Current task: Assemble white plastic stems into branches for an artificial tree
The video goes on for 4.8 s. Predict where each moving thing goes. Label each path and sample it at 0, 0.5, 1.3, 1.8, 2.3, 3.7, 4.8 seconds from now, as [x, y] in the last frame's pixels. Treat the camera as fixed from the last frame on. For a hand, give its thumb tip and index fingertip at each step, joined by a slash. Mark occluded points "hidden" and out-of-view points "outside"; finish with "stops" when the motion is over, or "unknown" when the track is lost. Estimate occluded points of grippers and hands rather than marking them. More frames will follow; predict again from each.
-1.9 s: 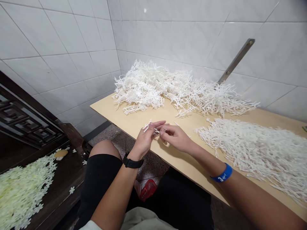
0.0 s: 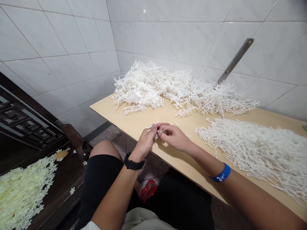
small bunch of white plastic stems: [154, 130] [151, 129] [152, 130] [153, 131] [150, 128] [164, 137] hidden
left hand: [157, 124]/[168, 125] [146, 118]/[158, 119] [148, 119]/[161, 118] [153, 120]/[165, 121] [147, 119]/[159, 117] [166, 133]/[172, 127] [147, 125]/[149, 120]
right hand: [157, 134]/[163, 140] [168, 132]/[167, 135] [161, 134]/[165, 140] [156, 134]/[160, 141] [161, 129]/[169, 137] [161, 133]/[159, 136] [201, 134]/[198, 125]

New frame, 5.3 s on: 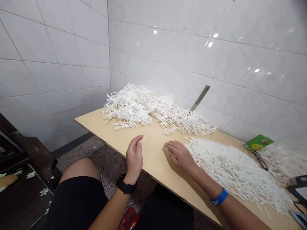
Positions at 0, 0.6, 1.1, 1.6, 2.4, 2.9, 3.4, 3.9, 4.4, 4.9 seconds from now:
tangled white plastic sprig with long stalk: hidden [151, 114] [159, 125] [156, 133] [158, 138] [157, 143] [161, 143] [157, 136] [159, 152] [163, 150]
right hand: [169, 150]/[163, 147] [150, 109]/[148, 110] [163, 123]/[163, 126] [158, 141]/[158, 143] [159, 128]/[157, 134] [157, 137]/[160, 141] [156, 137]/[154, 136] [156, 141]/[157, 143] [155, 143]/[152, 141] [161, 144]/[158, 144]

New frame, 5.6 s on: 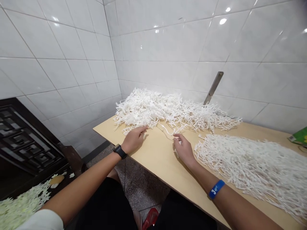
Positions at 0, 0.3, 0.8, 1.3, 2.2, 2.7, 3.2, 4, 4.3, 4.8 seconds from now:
branched white plastic sprig: [144, 134] [147, 138] [149, 141] [157, 144] [160, 144] [154, 146] [148, 147] [151, 145] [150, 146] [144, 144]
tangled white plastic sprig with long stalk: [176, 143] [175, 143] [177, 136] stops
left hand: [147, 131]/[149, 129] [143, 124]/[151, 122] [146, 133]/[151, 136] [155, 149]/[157, 142] [153, 146]/[155, 147] [165, 164]/[164, 153] [153, 145]/[161, 143] [156, 142]/[163, 139] [155, 142]/[161, 142] [148, 139]/[157, 140]
right hand: [175, 138]/[173, 136] [172, 142]/[170, 135] [167, 146]/[163, 143] [164, 146]/[163, 141] [164, 146]/[165, 145] [161, 147]/[162, 149] [154, 157]/[156, 161] [159, 153]/[160, 155] [156, 153]/[159, 159] [163, 152]/[160, 151]

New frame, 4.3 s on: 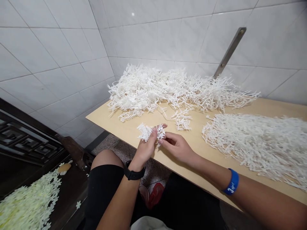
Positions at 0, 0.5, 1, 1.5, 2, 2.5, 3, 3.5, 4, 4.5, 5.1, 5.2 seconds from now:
branched white plastic sprig: [151, 133] [144, 131] [150, 133] [148, 133] [147, 134] [145, 133] [147, 134] [146, 135] [144, 131] stops
left hand: [157, 128]/[163, 127] [148, 126]/[159, 125] [154, 129]/[165, 124] [150, 127]/[164, 123] [153, 129]/[167, 127] [148, 127]/[164, 125] [152, 129]/[169, 127] [152, 129]/[165, 127] [145, 125]/[153, 131] [146, 124]/[156, 123] [150, 129]/[160, 124] [151, 130]/[162, 124]
right hand: [159, 141]/[162, 146] [167, 138]/[162, 137] [158, 140]/[160, 138] [158, 143]/[158, 137] [159, 148]/[153, 140] [164, 144]/[158, 136] [161, 143]/[152, 142] [154, 146]/[153, 149] [158, 145]/[161, 156] [168, 136]/[160, 133] [163, 136]/[161, 139] [163, 137]/[162, 139]

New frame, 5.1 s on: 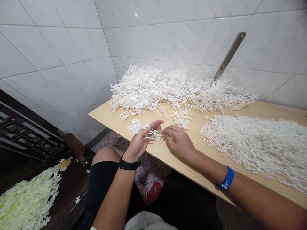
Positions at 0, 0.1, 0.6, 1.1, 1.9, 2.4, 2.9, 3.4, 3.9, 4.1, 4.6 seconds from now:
branched white plastic sprig: [142, 129] [143, 129] [150, 129] [149, 129] [155, 130] [158, 135] [156, 134] [156, 132] [151, 128] [151, 128] [147, 129]
left hand: [150, 127]/[161, 122] [152, 127]/[162, 122] [158, 136]/[165, 123] [152, 128]/[161, 119] [154, 129]/[165, 124] [160, 132]/[171, 128] [157, 128]/[166, 138] [155, 124]/[159, 134] [146, 123]/[158, 124] stops
right hand: [163, 134]/[161, 137] [163, 134]/[162, 137] [160, 136]/[160, 139] [155, 144]/[154, 146] [157, 141]/[155, 138] [150, 154]/[151, 153] [151, 147]/[159, 158] [153, 150]/[163, 160] [171, 138]/[161, 136] [167, 136]/[163, 135] [159, 144]/[160, 150]

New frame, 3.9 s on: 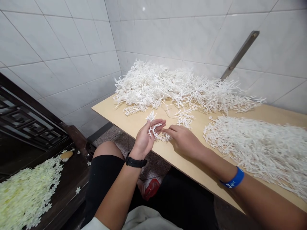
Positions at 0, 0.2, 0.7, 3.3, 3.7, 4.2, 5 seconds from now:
branched white plastic sprig: [153, 125] [154, 125] [150, 125] [149, 125] [152, 123] [153, 122] [164, 132]
left hand: [149, 119]/[161, 121] [151, 120]/[162, 120] [150, 119]/[160, 120] [150, 121]/[158, 121] [154, 123]/[164, 125] [154, 123]/[163, 125] [169, 136]/[163, 151]
right hand: [173, 136]/[163, 134] [170, 134]/[165, 133] [162, 141]/[162, 147] outside outside outside [175, 139]/[165, 129]

